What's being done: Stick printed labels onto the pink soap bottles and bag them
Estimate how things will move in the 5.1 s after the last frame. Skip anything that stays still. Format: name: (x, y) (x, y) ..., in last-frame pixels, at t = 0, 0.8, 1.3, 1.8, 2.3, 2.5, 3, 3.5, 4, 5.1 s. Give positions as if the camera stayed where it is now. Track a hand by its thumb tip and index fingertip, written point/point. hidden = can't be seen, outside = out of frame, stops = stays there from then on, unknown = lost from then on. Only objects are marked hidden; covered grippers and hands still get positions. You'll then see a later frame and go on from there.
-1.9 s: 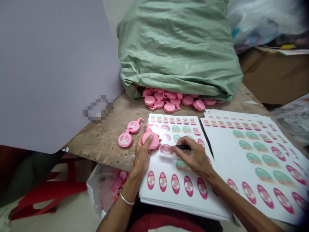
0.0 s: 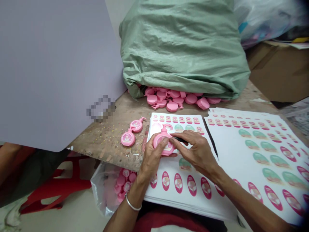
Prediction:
black tweezers: (179, 139) (174, 135) (171, 132) (170, 139) (167, 145) (168, 145) (180, 129) (180, 131) (179, 132) (178, 121)
pink soap bottle: (164, 144) (128, 127) (113, 127) stops
pink soap bottle: (172, 106) (171, 104) (159, 121) (142, 138) (156, 130) (156, 129) (156, 130) (164, 136) (164, 136) (167, 138)
round pink label: (164, 143) (130, 127) hidden hidden hidden hidden hidden hidden hidden hidden
round pink label: (156, 147) (156, 147) (156, 147) (156, 147) (156, 147) (156, 147) (165, 131) (164, 136) (164, 137) (167, 138)
left hand: (166, 137)/(168, 134) (127, 122)/(126, 123) (156, 114)/(163, 115) (146, 133)/(145, 129) (161, 126)/(160, 124) (161, 126)/(160, 124) (157, 123)/(160, 123) (157, 123)/(167, 124) (157, 123)/(167, 123) (173, 144)/(170, 131)
right hand: (172, 139)/(171, 136) (168, 106)/(175, 105) (164, 113)/(168, 125) (168, 137)/(170, 139) (165, 143)/(166, 146) (164, 143)/(166, 146) (173, 132)/(172, 132) (173, 132)/(169, 129) (174, 132)/(169, 130) (168, 129)/(175, 111)

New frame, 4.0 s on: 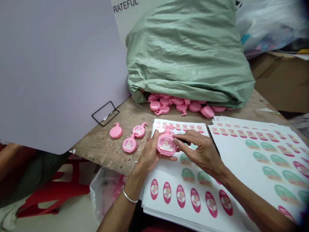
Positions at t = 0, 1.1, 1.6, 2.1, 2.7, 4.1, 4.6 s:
black tweezers: (182, 140) (181, 129) (196, 129) (185, 116) (161, 107) (183, 141) (184, 143)
pink soap bottle: (167, 144) (169, 147) (158, 146) (141, 145) (142, 142) stops
round pink label: (167, 144) (169, 146) (158, 146) (142, 145) (142, 142) stops
left hand: (159, 130)/(170, 130) (176, 153)/(173, 139) (151, 137)/(160, 138) (145, 141)/(143, 137) (137, 133)/(138, 131) (165, 140)/(162, 139) (165, 140)/(163, 140)
right hand: (177, 140)/(172, 138) (170, 137)/(178, 118) (187, 128)/(189, 125) (179, 116)/(179, 115) (160, 108)/(161, 107) (180, 140)/(181, 143) (181, 141)/(182, 145)

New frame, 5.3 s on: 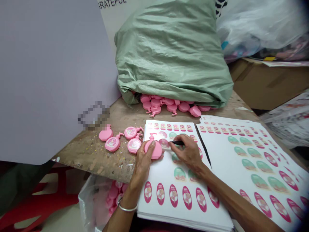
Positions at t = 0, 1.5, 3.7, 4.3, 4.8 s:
black tweezers: (177, 143) (171, 137) (161, 141) (163, 138) (162, 138)
pink soap bottle: (153, 150) (151, 150) (120, 148) stops
round pink label: (164, 144) (152, 149) (120, 147) stops
left hand: (156, 141)/(154, 141) (154, 143)/(153, 140) (146, 142)/(147, 141) stops
right hand: (171, 141)/(176, 143) (161, 144)/(165, 133) (158, 141)/(160, 142) (158, 139)/(161, 140) (154, 137)/(161, 139)

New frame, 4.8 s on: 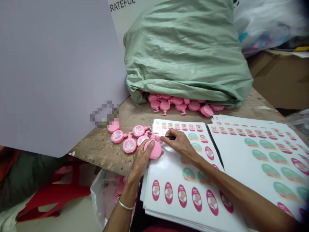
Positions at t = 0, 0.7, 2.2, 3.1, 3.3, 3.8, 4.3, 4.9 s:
black tweezers: (170, 137) (178, 148) (173, 133) (205, 136) (213, 136) (193, 184) (197, 136) (179, 132)
pink soap bottle: (153, 149) (158, 150) (166, 152) (121, 128) (119, 133) stops
pink soap bottle: (207, 111) (207, 111) (207, 111) (216, 105) (207, 119) (189, 164) (163, 133) (164, 137)
round pink label: (156, 138) (158, 150) (166, 150) (126, 135) (119, 132) stops
left hand: (155, 142)/(155, 140) (145, 138)/(157, 138) unknown
right hand: (162, 136)/(169, 139) (166, 147)/(163, 145) (163, 144)/(175, 124) (214, 107)/(220, 115) (208, 120)/(210, 132) (186, 163)/(183, 180) (194, 135)/(196, 137) (180, 132)/(179, 134)

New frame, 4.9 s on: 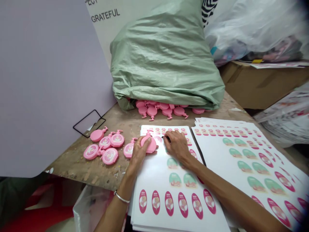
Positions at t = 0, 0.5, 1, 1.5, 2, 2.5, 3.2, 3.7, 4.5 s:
black tweezers: (166, 137) (166, 137) (173, 137) (166, 142) (165, 142) (165, 137) (169, 118) (180, 139) (154, 137)
pink soap bottle: (149, 144) (149, 145) (149, 146) (151, 148) (150, 148) (149, 147) (117, 144) (116, 150) (116, 150)
pink soap bottle: hidden hidden hidden hidden hidden hidden (179, 111) (164, 154) (140, 150)
round pink label: (158, 140) (158, 140) (156, 140) (151, 147) (150, 147) (150, 147) (117, 143) (115, 150) (115, 150)
left hand: (153, 137)/(151, 137) (153, 138)/(152, 137) (143, 135)/(151, 136) (141, 135)/(153, 135) (140, 135)/(153, 135) (152, 142)/(152, 139) (120, 140)/(118, 138) (161, 152)/(160, 141) (141, 142)/(142, 142)
right hand: (166, 137)/(166, 139) (162, 137)/(165, 138) (163, 136)/(163, 136) (157, 143)/(155, 142) (157, 143)/(155, 141) (157, 140)/(161, 133) (169, 115)/(173, 118) (178, 151)/(183, 149) (154, 137)/(155, 138)

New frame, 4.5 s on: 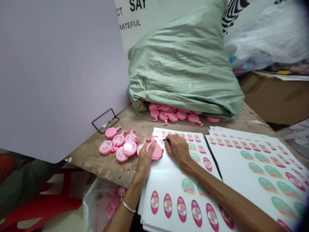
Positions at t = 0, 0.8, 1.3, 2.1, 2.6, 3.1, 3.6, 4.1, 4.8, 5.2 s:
black tweezers: (167, 140) (168, 142) (168, 142) (180, 146) (179, 152) (178, 150) (179, 150) (178, 149) (170, 146) (164, 139)
pink soap bottle: (154, 151) (155, 151) (153, 150) (160, 155) (161, 156) (160, 155) (161, 154) (165, 148) (163, 166) (169, 179)
round pink label: (159, 141) (159, 141) (156, 141) (162, 149) (162, 156) (161, 155) (162, 154) (162, 159) (164, 165) hidden
left hand: (156, 142)/(156, 143) (157, 143)/(157, 143) (154, 143)/(155, 142) (154, 143)/(158, 142) (151, 143)/(158, 142) (150, 142)/(158, 142) (151, 141)/(159, 141) (155, 143)/(159, 140) (155, 149)/(163, 148) unknown
right hand: (167, 140)/(167, 142) (165, 141)/(168, 142) (162, 141)/(167, 142) (169, 146)/(166, 145) (168, 153)/(166, 150) (167, 152)/(166, 149) (169, 151)/(167, 149) (172, 149)/(173, 140) (168, 149)/(169, 138) (161, 145)/(161, 135)

